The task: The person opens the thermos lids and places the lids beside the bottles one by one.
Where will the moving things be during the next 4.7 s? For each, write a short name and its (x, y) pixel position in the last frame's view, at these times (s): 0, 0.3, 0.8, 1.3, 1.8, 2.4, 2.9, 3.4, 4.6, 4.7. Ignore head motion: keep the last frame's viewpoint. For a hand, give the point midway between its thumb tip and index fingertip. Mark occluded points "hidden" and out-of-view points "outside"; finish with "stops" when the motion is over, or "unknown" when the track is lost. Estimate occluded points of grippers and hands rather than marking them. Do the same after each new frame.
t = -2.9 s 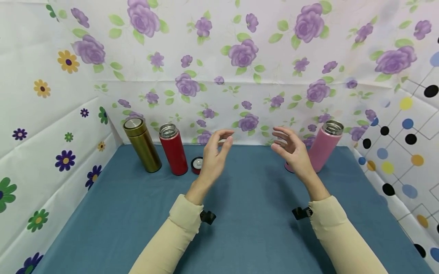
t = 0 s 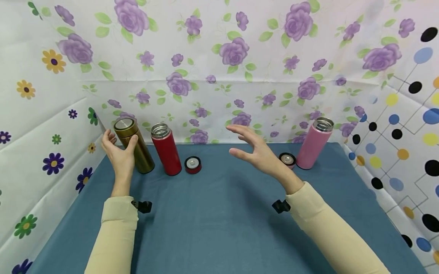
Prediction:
gold thermos bottle: (138, 151) (138, 151) (136, 151) (131, 151) (122, 153) (119, 152) (118, 156) (130, 159) (184, 162) (189, 163)
gold thermos lid: (126, 127) (126, 127) (125, 127) (123, 127) (116, 127) (115, 124) (121, 122) (135, 125) (187, 128) (192, 129)
left hand: (123, 132) (128, 137) (134, 140) (133, 140) (128, 139) (126, 139) (133, 140) (143, 142) (191, 146) (196, 147)
right hand: (226, 138) (220, 138) (211, 140) (200, 143) (194, 144) (190, 145) (194, 143) (207, 139) (229, 135) (230, 134)

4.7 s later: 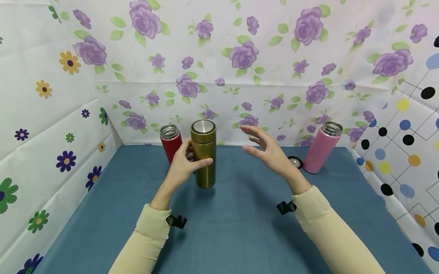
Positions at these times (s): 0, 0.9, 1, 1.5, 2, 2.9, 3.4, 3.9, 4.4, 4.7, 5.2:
gold thermos bottle: (204, 163) (236, 169) (238, 169) (244, 170) (246, 170) (246, 172) (247, 181) (242, 171) (243, 169) (243, 171) (246, 178)
gold thermos lid: (203, 130) (239, 137) (240, 137) (247, 138) (250, 138) (250, 140) (250, 146) (249, 141) (248, 138) (248, 140) (250, 144)
left hand: (205, 148) (236, 153) (238, 153) (244, 154) (246, 153) (246, 157) (246, 164) (243, 158) (243, 155) (243, 157) (245, 161)
right hand: (239, 136) (244, 136) (243, 137) (244, 143) (244, 142) (244, 145) (247, 152) (247, 146) (244, 144) (245, 146) (251, 148)

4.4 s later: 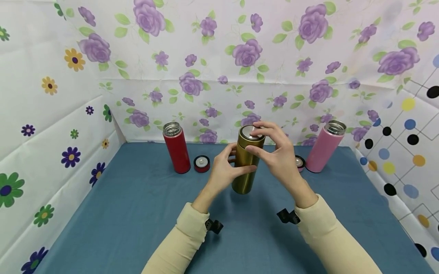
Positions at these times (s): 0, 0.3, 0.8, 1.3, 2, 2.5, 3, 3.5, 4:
gold thermos bottle: (246, 167) (246, 169) (248, 176) (246, 167) (247, 169) (247, 171) (247, 179) (243, 169) (244, 171)
right hand: (246, 142) (248, 144) (253, 146) (247, 140) (245, 141) (245, 144) (248, 151) (245, 143) (247, 144)

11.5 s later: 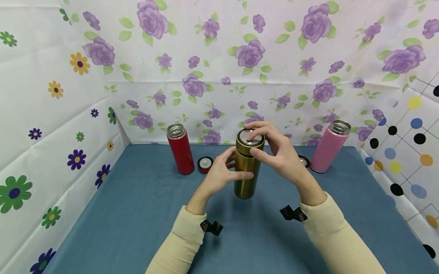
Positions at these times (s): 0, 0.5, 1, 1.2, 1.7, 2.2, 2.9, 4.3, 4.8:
gold thermos bottle: (246, 173) (245, 171) (245, 171) (245, 172) (247, 176) (248, 177) (248, 176) (238, 166) (235, 162)
gold thermos lid: (250, 140) (250, 139) (251, 139) (251, 139) (254, 142) (255, 143) (259, 138) (268, 137) (265, 138)
left hand: (246, 158) (246, 157) (245, 157) (245, 157) (247, 161) (248, 162) (248, 162) (237, 153) (234, 151)
right hand: (247, 145) (243, 141) (242, 143) (244, 143) (249, 147) (253, 148) (257, 142) (263, 136) (263, 140)

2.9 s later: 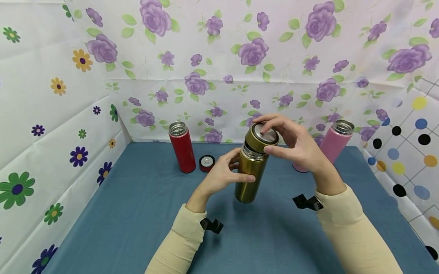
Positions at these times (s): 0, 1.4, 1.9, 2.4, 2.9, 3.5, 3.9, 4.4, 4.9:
gold thermos bottle: (250, 175) (240, 165) (238, 161) (234, 158) (229, 156) (194, 163) (182, 166) (174, 167) (175, 169)
gold thermos lid: (262, 137) (271, 136) (268, 137) (266, 139) (263, 142) (239, 157) (224, 164) (208, 175) (202, 183)
left hand: (250, 161) (239, 152) (236, 150) (232, 147) (226, 146) (193, 152) (181, 156) (171, 154) (172, 158)
right hand: (260, 141) (266, 135) (266, 140) (265, 142) (265, 143) (242, 159) (227, 166) (209, 174) (202, 181)

